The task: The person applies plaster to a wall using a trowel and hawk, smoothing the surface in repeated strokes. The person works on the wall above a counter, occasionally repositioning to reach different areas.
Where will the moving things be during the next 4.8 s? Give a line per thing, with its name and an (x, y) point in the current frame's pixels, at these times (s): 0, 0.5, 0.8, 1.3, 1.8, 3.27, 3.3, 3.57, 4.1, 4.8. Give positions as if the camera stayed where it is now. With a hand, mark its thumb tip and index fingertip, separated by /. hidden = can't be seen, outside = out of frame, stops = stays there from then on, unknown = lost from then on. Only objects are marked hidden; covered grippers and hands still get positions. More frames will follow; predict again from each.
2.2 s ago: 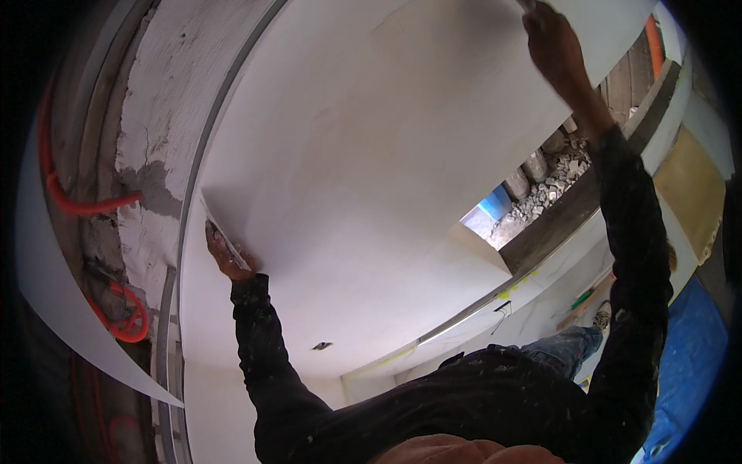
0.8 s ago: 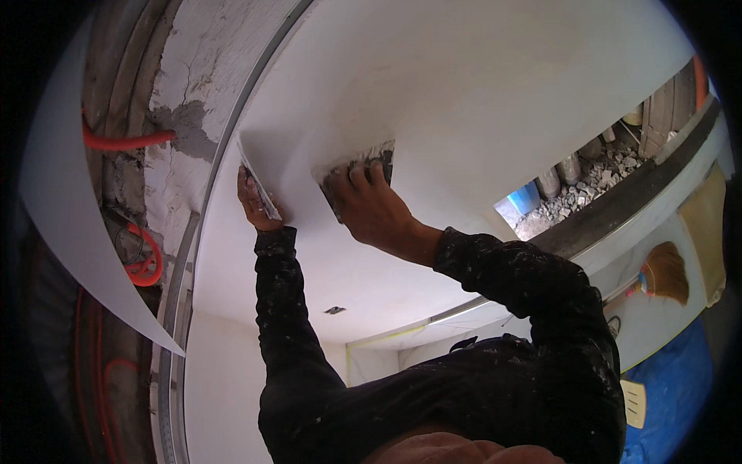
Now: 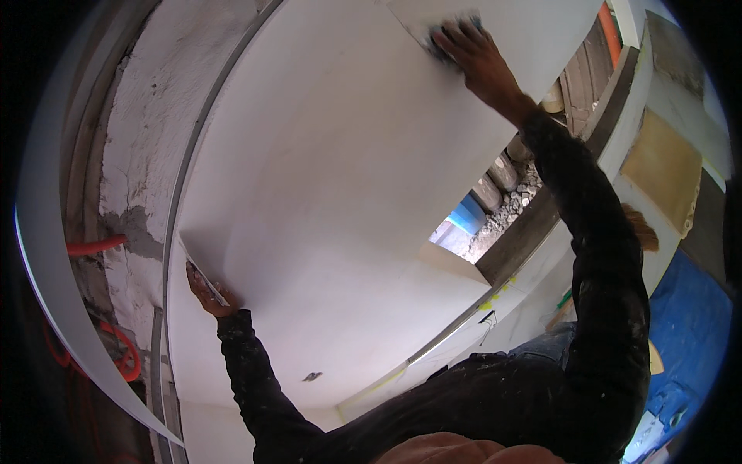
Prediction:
metal plastering blade: (204, 276) (202, 278) (201, 280) (201, 279) (203, 284) (200, 287) (199, 287) (200, 284) (204, 286) (355, 312)
metal plastering blade: (446, 35) (486, 67) (529, 36) (471, 6) (405, 10) (506, 96) (510, 89) outside outside (381, 339)
left hand: (214, 285)/(195, 269) (213, 284)/(193, 269) (212, 289)/(191, 273) (212, 288)/(192, 275) (215, 288)/(195, 275) (212, 294)/(192, 278) (212, 294)/(191, 277) (212, 289)/(190, 274) (210, 290)/(195, 274) (329, 326)/(338, 305)
right hand: (473, 60)/(437, 34) (497, 72)/(491, 67) (532, 36)/(530, 41) (465, 23)/(461, 20) (408, 37)/(398, 25) (515, 95)/(496, 69) (521, 93)/(505, 70) (494, 18)/(491, 15) (492, 5)/outside (413, 359)/(374, 360)

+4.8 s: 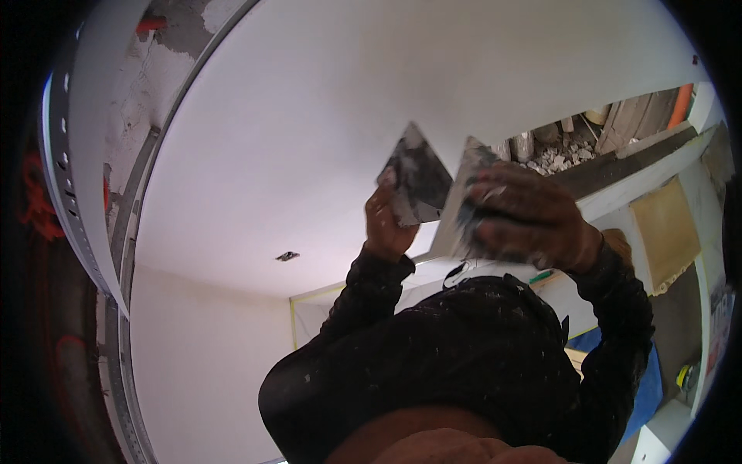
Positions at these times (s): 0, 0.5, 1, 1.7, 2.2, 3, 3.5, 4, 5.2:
metal plastering blade: (415, 180) (420, 160) (437, 174) (249, 123) (252, 123) (253, 126) (255, 123) (255, 125) (415, 178)
metal plastering blade: (487, 203) (533, 138) (585, 139) (575, 53) (586, 43) (573, 37) (633, 43) (518, 42) (431, 232)
left hand: (380, 186)/(397, 167) (385, 173)/(392, 148) (413, 178)/(424, 172) (214, 142)/(227, 130) (218, 144)/(236, 126) (215, 148)/(234, 122) (219, 144)/(241, 118) (221, 148)/(240, 120) (388, 196)/(409, 185)
right hand: (500, 240)/(483, 220) (532, 176)/(533, 145) (577, 174)/(589, 149) (578, 70)/(583, 50) (578, 54)/(589, 48) (564, 51)/(575, 50) (622, 52)/(625, 45) (506, 61)/(524, 50) (455, 252)/(421, 242)

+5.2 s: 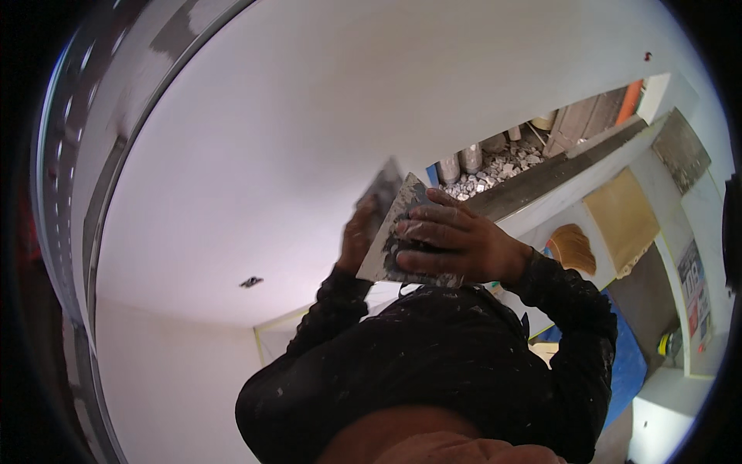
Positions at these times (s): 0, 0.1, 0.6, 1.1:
metal plastering blade: (384, 189) (387, 191) (377, 197) (338, 247)
metal plastering blade: (412, 235) (410, 228) (419, 195) (301, 123)
left hand: (359, 209)/(377, 197) (368, 207)/(390, 197) (381, 234)/(386, 203) (333, 257)/(334, 240)
right hand: (434, 254)/(406, 245) (434, 246)/(401, 243) (439, 209)/(437, 185) (307, 138)/(305, 99)

